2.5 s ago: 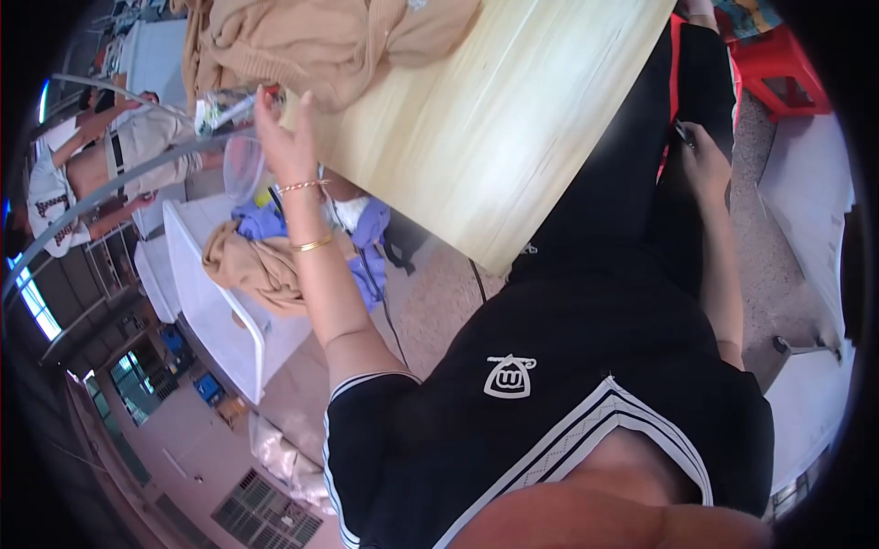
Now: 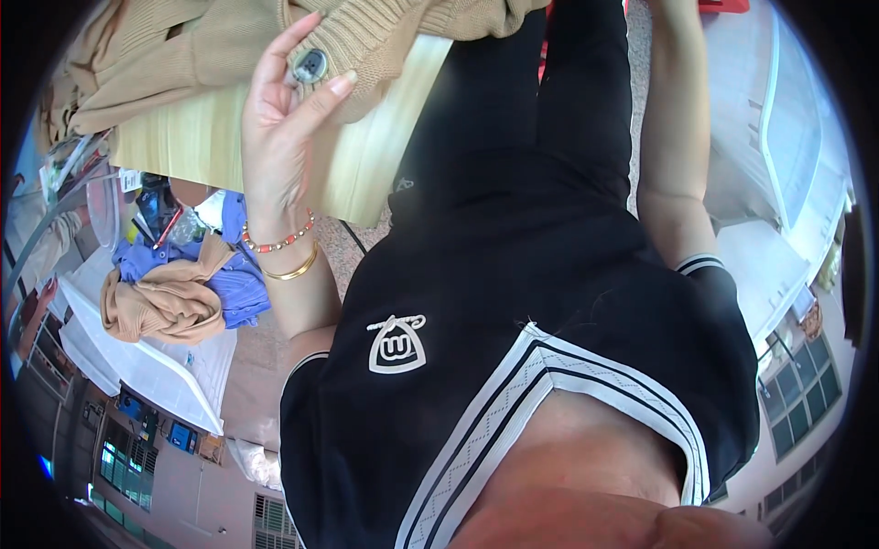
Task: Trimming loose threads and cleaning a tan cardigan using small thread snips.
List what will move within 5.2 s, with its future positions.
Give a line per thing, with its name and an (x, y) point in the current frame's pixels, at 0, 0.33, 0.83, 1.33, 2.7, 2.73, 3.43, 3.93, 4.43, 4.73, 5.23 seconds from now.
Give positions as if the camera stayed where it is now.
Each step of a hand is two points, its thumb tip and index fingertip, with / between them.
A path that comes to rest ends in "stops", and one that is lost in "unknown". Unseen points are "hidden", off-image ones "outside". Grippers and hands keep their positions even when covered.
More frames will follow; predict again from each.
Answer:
tan knit cardigan with buttons: (350, 38) (340, 61) (340, 92) (344, 91) (333, 37) (333, 37) (313, 17) (315, 20) (310, 6) outside outside
small metal thread snips: hidden (451, 35) (369, 66) (357, 71) outside outside outside (397, 10) (422, 15) (394, 30) (384, 11)
left hand: (343, 80)/(315, 18) (335, 96)/(289, 29) (303, 98)/(275, 40) (304, 88)/(278, 27) (340, 51)/(332, 8) (341, 51)/(330, 10) (378, 55)/(345, 34) (338, 48)/(330, 44) (326, 27)/(322, 20) (325, 17)/(322, 13) (360, 14)/(350, 8)

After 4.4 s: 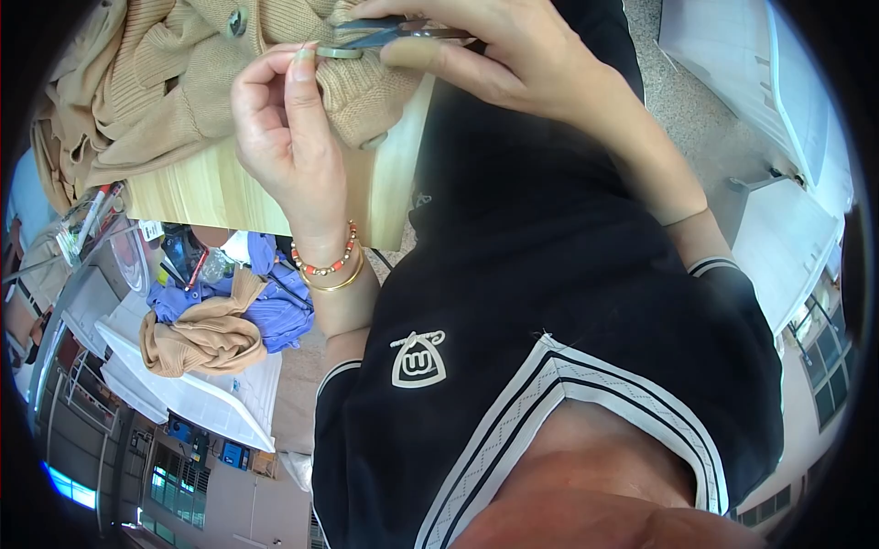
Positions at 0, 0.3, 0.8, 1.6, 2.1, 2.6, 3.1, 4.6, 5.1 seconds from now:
tan knit cardigan with buttons: (288, 34) (282, 23) (287, 7) (355, 88) (358, 34) (420, 10) (382, 31) (337, 43) (326, 21)
small metal thread snips: (396, 32) (369, 55) (354, 34) hidden hidden hidden hidden (415, 52) (428, 8)
left hand: (302, 59)/(297, 53) (298, 50)/(295, 46) (333, 40)/(320, 37) (216, 108)/(212, 63) (328, 67)/(311, 13) (407, 91)/(375, 9) (337, 51)/(331, 34) (282, 29)/(280, 21) (361, 51)/(335, 34)
right hand: (398, 56)/(368, 5) (405, 76)/(367, 26) (400, 39)/(380, 7) (355, 34)/(372, 13) outside outside unknown

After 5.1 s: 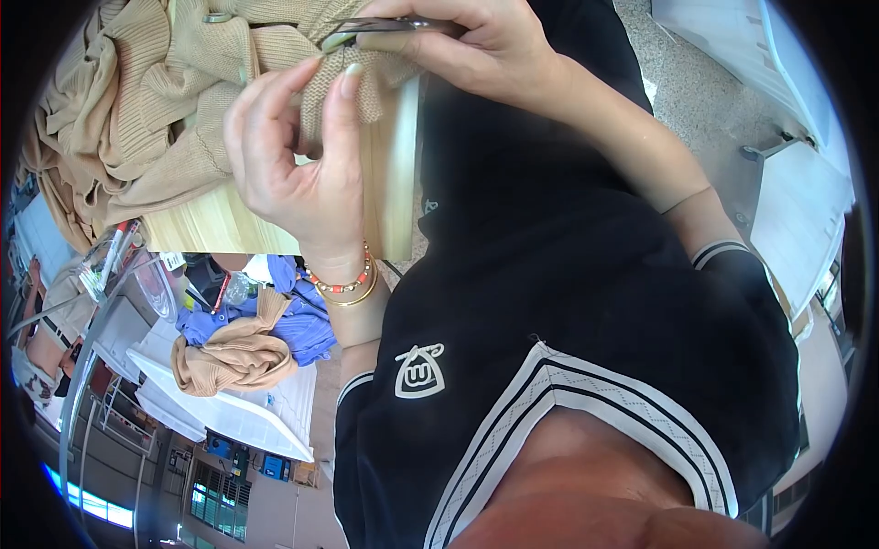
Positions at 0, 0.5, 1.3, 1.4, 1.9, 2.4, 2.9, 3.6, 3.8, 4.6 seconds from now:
tan knit cardigan with buttons: (295, 55) (290, 46) (291, 44) (291, 39) (288, 32) (293, 17) (290, 26) (393, 41) (385, 30) (345, 91)
small metal thread snips: (391, 23) (403, 21) (403, 22) (404, 21) (416, 28) (392, 37) (391, 38) outside outside hidden
left hand: (335, 77)/(306, 66) (336, 70)/(330, 65) (336, 69)/(334, 61) (337, 65)/(334, 58) (318, 57)/(319, 47) (321, 56)/(318, 48) (329, 53)/(319, 46) (348, 59)/(320, 41) (267, 83)/(245, 74) (269, 183)/(249, 174)
right hand: (387, 41)/(359, 29) (399, 42)/(369, 24) (391, 36)/(363, 23) (390, 36)/(360, 23) (416, 49)/(397, 7) (411, 51)/(398, 20) (410, 53)/(410, 25) (498, 48)/(501, 18) (549, 5)/outside outside

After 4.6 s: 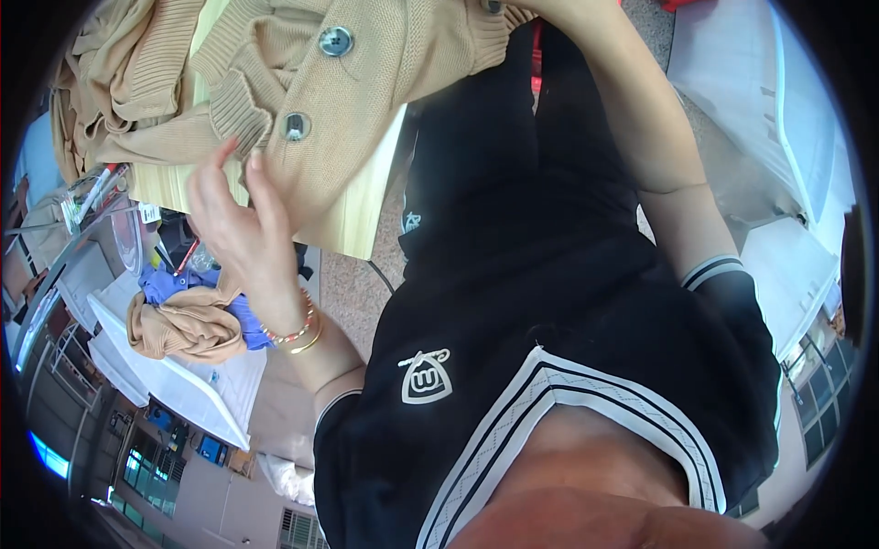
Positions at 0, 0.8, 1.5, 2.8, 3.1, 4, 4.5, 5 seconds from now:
tan knit cardigan with buttons: (343, 82) (341, 98) (337, 105) (338, 99) (338, 99) (353, 95) stops
small metal thread snips: hidden (411, 59) (394, 73) (366, 35) (363, 30) (352, 39) (351, 47) (387, 38)
left hand: (253, 155)/(237, 143) (333, 73)/(326, 72) (294, 64)/(287, 56) (283, 56)/(266, 52) (276, 52)/(265, 52) (307, 40)/(302, 39) (311, 41)/(306, 38) (254, 46)/(281, 23)
right hand: outside (412, 67)/(408, 31) (411, 81)/(385, 50) (372, 53)/(351, 20) (380, 42)/(357, 13) (389, 42)/(349, 18) (392, 54)/(358, 28) (424, 60)/(403, 30)

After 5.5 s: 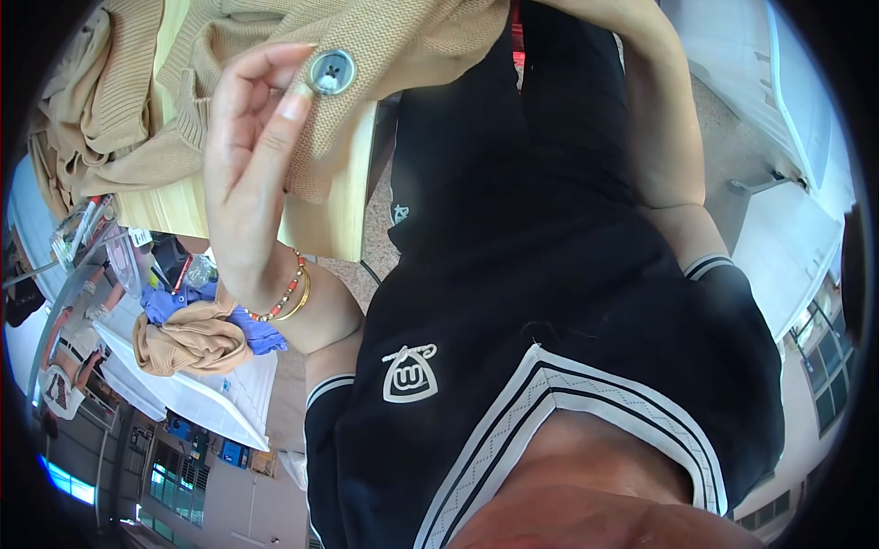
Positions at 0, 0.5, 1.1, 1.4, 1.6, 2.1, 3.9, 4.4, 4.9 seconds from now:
tan knit cardigan with buttons: (350, 55) (341, 62) (344, 64) (350, 68) (346, 66) (328, 85) (319, 86) (328, 85) (303, 94)
small metal thread snips: hidden hidden hidden hidden hidden (356, 27) (333, 40) (349, 35) (345, 8)
left hand: (300, 94)/(307, 43) (310, 100)/(301, 75) (310, 98)/(309, 81) (320, 97)/(315, 83) (297, 90)/(296, 83) (289, 79)/(289, 67) (273, 76)/(273, 60) (272, 74)/(279, 59) (226, 75)/(238, 61)
right hand: outside outside outside outside outside (376, 48)/(320, 35) (377, 45)/(371, 25) (384, 44)/(362, 19) (342, 57)/(314, 26)

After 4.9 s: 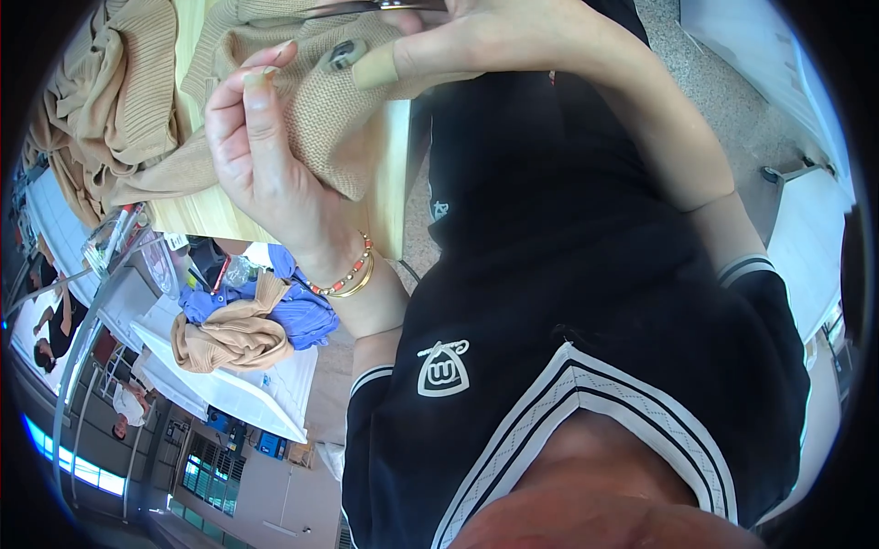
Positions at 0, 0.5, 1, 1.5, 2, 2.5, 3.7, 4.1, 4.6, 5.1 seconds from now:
tan knit cardigan with buttons: (330, 96) (326, 85) (301, 5) (290, 8) (410, 31) (421, 35) (428, 41) (422, 39) (423, 34) (431, 29)
small metal thread snips: (364, 7) outside outside outside outside outside outside outside outside outside
left hand: (247, 83)/(258, 68) (211, 88)/(223, 46) (343, 86)/(295, 15) (398, 87)/(363, 41) (293, 51)/outside (382, 27)/(356, 7) (398, 7)/outside outside outside outside
right hand: (367, 56)/(334, 26) (365, 14)/(355, 22) (409, 48)/(402, 37) outside outside outside outside outside (476, 3)/outside outside

